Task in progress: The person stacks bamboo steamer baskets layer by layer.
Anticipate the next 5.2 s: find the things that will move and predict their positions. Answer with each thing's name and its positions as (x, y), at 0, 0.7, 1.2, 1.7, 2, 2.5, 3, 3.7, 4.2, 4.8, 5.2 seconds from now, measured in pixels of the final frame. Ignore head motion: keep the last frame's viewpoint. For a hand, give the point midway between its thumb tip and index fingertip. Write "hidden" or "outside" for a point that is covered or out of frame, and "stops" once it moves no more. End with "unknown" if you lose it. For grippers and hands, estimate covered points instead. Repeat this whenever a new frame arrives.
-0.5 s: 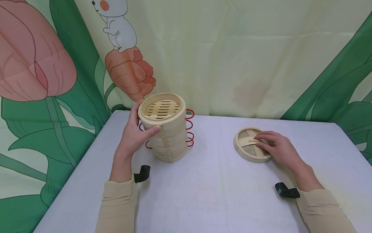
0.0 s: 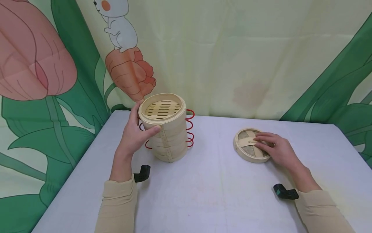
round bamboo steamer lid: (253, 144) (253, 141) (249, 135) (243, 127) (239, 123) (236, 118) (232, 114) (213, 100) (198, 96) (179, 95) (170, 96)
right hand: (258, 143) (260, 140) (256, 134) (250, 125) (247, 121) (244, 116) (240, 110) (219, 94) (204, 90) (185, 87) (175, 89)

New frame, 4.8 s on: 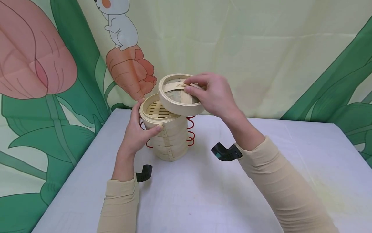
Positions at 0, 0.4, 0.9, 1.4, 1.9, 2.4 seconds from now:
round bamboo steamer lid: (181, 94) (172, 96) (159, 101) (156, 103) stops
right hand: (187, 87) (177, 88) (163, 92) (159, 95) stops

